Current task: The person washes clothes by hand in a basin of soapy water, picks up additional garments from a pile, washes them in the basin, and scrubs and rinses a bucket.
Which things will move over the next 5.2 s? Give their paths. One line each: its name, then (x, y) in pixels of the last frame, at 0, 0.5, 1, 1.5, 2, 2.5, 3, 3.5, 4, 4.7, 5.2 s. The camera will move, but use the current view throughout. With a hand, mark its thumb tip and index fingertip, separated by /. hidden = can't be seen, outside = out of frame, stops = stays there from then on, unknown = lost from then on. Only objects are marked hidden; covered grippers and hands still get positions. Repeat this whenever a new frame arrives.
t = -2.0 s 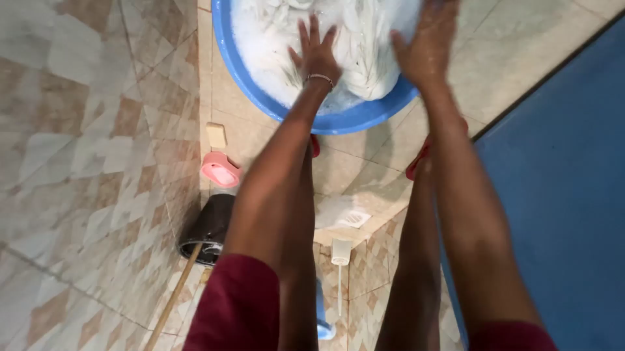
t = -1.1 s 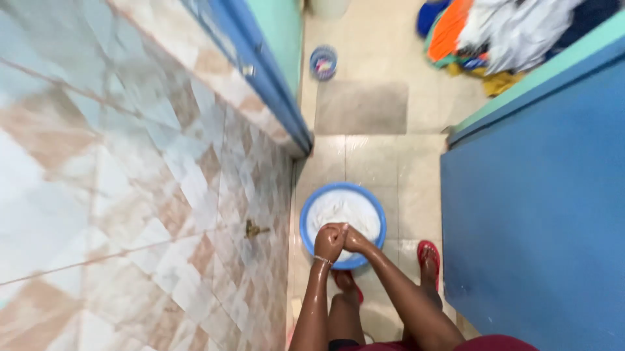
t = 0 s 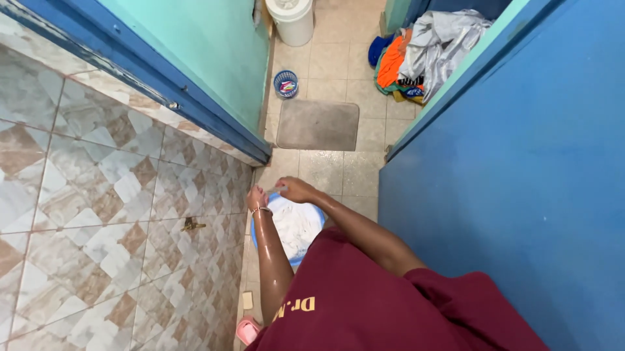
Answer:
shiny white curtain: (441, 51) (441, 51) (441, 51) (441, 51) (441, 51) (441, 51) (441, 51) (441, 51) (451, 47) (471, 69) (466, 8)
bunch of orange, purple and green clothes: (392, 64) (392, 64) (392, 64) (392, 64) (392, 64) (392, 64) (392, 64) (392, 64) (392, 64) (392, 64) (408, 72)
left hand: (253, 176)/(257, 178) (237, 189)/(214, 199) (255, 93)/(270, 87) (295, 42)/(305, 34) (327, 10)/(334, 7) outside outside (391, 16)/(394, 21) (387, 42)/(390, 46) (399, 46)/(400, 51) (391, 51)/(392, 56)
right hand: (280, 194)/(277, 187) (268, 192)/(250, 180) (287, 84)/(279, 87) (344, 28)/(328, 29) outside outside outside (412, 20)/(413, 22) (423, 43)/(420, 42) (448, 101)/(451, 104) (411, 71)/(417, 68)

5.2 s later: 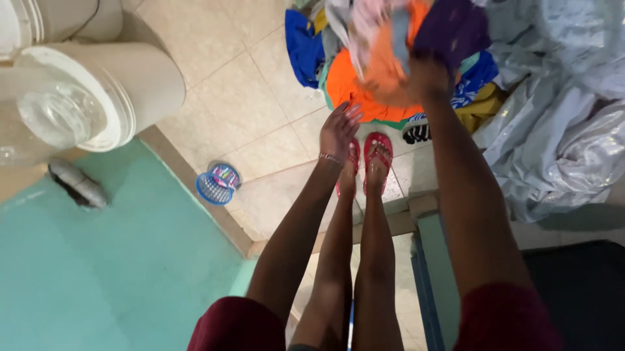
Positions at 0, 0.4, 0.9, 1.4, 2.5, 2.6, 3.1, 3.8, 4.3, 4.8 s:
bunch of orange, purple and green clothes: (395, 63) (513, 172) (522, 192) stops
grey garment: (330, 44) (330, 44) (362, 62) (495, 146) (543, 150) stops
blue cloth with yellow stars: (304, 49) (304, 49) (304, 49) (304, 49) (299, 83) (297, 68) (267, 187) outside outside outside
left hand: (337, 115)/(345, 104) (326, 117)/(336, 106) (329, 118)/(338, 107) (325, 123)/(334, 111) (298, 127)/(298, 116) (306, 144)/(302, 130) (77, 344)/(109, 260) unknown
right hand: (402, 83)/(413, 63) (507, 154)/(525, 138) (390, 71)/(390, 56) (528, 154)/(535, 136) (356, 133)/(357, 122) (372, 110)/(376, 102) (238, 318)/(222, 291) unknown

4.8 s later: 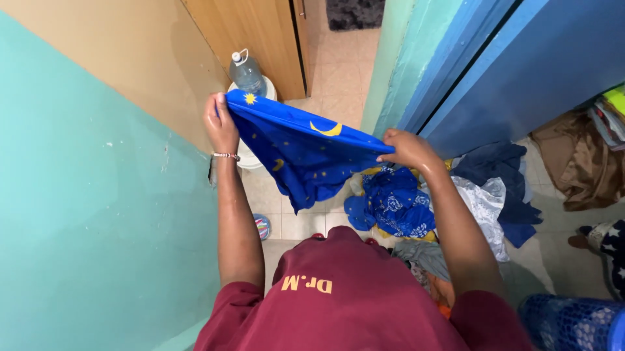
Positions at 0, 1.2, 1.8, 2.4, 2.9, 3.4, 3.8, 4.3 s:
blue cloth with yellow stars: (308, 151) (355, 143) (344, 143) (333, 151) (327, 135) (315, 165) (296, 203) (356, 122)
blue cloth with yellow stars: (371, 200) (371, 200) (371, 200) (394, 205) (335, 188) (385, 155) (350, 152) (365, 106)
left hand: (220, 94)/(227, 99) (357, 142)/(365, 131) (326, 192)/(323, 188) (319, 204)/(317, 204) (321, 180)/(328, 178) (299, 168)/(299, 170) (338, 132)/(342, 126) (367, 131)/(357, 112)
right hand: (381, 159)/(385, 148) (367, 129)/(376, 108) (370, 191)/(365, 192) (366, 192)/(366, 192) (365, 191)/(357, 188) (394, 162)/(386, 155) (376, 159)/(378, 145) (363, 155)/(366, 138)

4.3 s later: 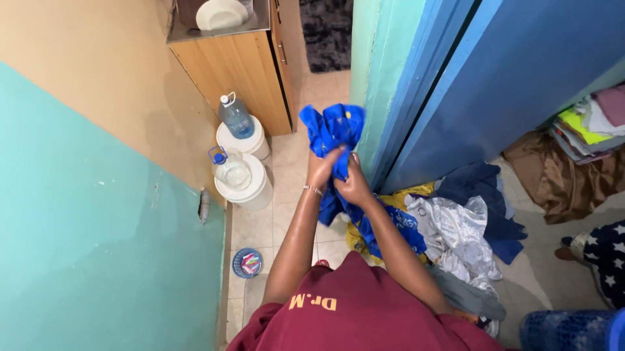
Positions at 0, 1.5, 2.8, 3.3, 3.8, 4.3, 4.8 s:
blue cloth with yellow stars: (327, 141) (308, 202) (328, 182) (299, 174) (323, 193) (329, 172) (309, 159)
blue cloth with yellow stars: (342, 132) (312, 208) (331, 194) (304, 183) (326, 200) (332, 183) (312, 170)
blue cloth with white swirls: (398, 232) (381, 215) (346, 192) (351, 151) (369, 180) (370, 193) (353, 184)
left hand: (340, 150)/(331, 135) (310, 207)/(305, 206) (338, 194)/(336, 183) (315, 165)/(309, 144) (338, 172)/(336, 159) (337, 146)/(332, 130) (315, 140)/(309, 131)
right hand: (339, 172)/(341, 157) (376, 225)/(378, 220) (367, 164)/(361, 163) (343, 150)/(339, 144) (392, 117)/(392, 112) (358, 155)/(361, 147) (340, 161)/(342, 155)

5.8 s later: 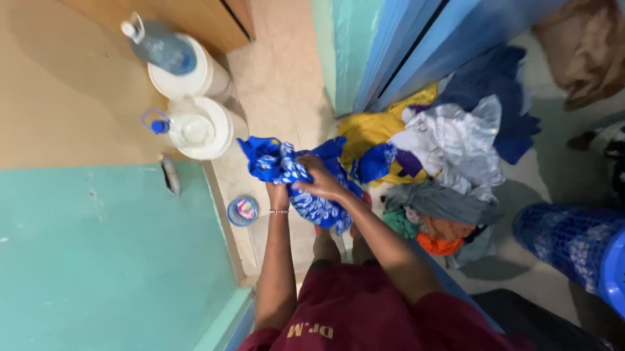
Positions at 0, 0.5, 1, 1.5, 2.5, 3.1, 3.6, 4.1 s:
blue cloth with yellow stars: (262, 158) (282, 148) (269, 149) (275, 140) (240, 117) (251, 119) (274, 121) (245, 105)
blue cloth with yellow stars: (268, 161) (285, 150) (274, 152) (280, 145) (248, 120) (258, 123) (281, 124) (253, 109)
blue cloth with white swirls: (311, 190) (315, 157) (309, 153) (313, 168) (294, 187) (295, 182) (308, 189) (303, 187)
blue cloth with white swirls: (374, 163) (371, 159) (365, 153) (368, 127) (345, 191) (369, 110) (345, 129) (360, 102)
left hand: (288, 167)/(284, 153) (305, 158)/(301, 154) (294, 153)/(291, 147) (287, 154)/(292, 142) (269, 148)/(275, 126) (271, 155)/(271, 129) (292, 153)/(301, 137) (277, 137)/(283, 118)
right hand: (302, 176)/(303, 157) (362, 175)/(358, 176) (354, 134)/(354, 134) (387, 103)/(390, 95) (314, 141)/(325, 124) outside (388, 14)/(391, 5) (400, 40)/(415, 17)

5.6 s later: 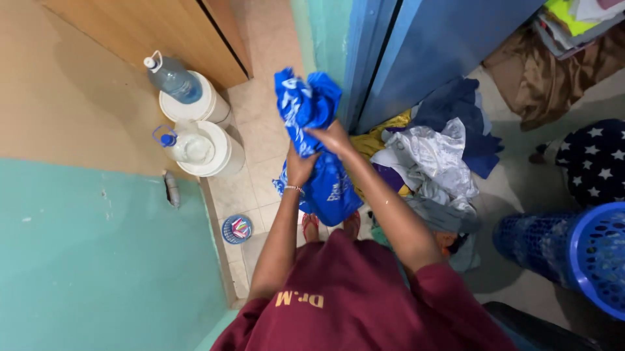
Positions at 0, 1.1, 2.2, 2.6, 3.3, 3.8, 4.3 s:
blue cloth with yellow stars: (291, 93) (268, 149) (269, 120) (240, 108) hidden hidden hidden
blue cloth with yellow stars: (295, 98) (272, 150) (274, 123) (247, 110) hidden hidden hidden
blue cloth with white swirls: (301, 132) (288, 158) (291, 139) (282, 141) (401, 58) (420, 146) (399, 253)
blue cloth with white swirls: (327, 156) (301, 162) (308, 148) (310, 153) (369, 155) (419, 158) (390, 255)
purple and white garment: (391, 168) (387, 168) (353, 138) (358, 142) (387, 142) (384, 196) (387, 289)
left hand: (320, 152)/(297, 131) (299, 170)/(291, 167) (298, 147)/(285, 140) (287, 132)/(278, 126) (361, 122)/(382, 115) (401, 180)/(409, 175) (389, 284)/(392, 281)
right hand: (306, 126)/(311, 111) (362, 169)/(368, 159) (378, 132)/(381, 124) (355, 110)/(348, 104) (411, 104)/(420, 85) (423, 179)/(436, 172) (372, 297)/(362, 282)

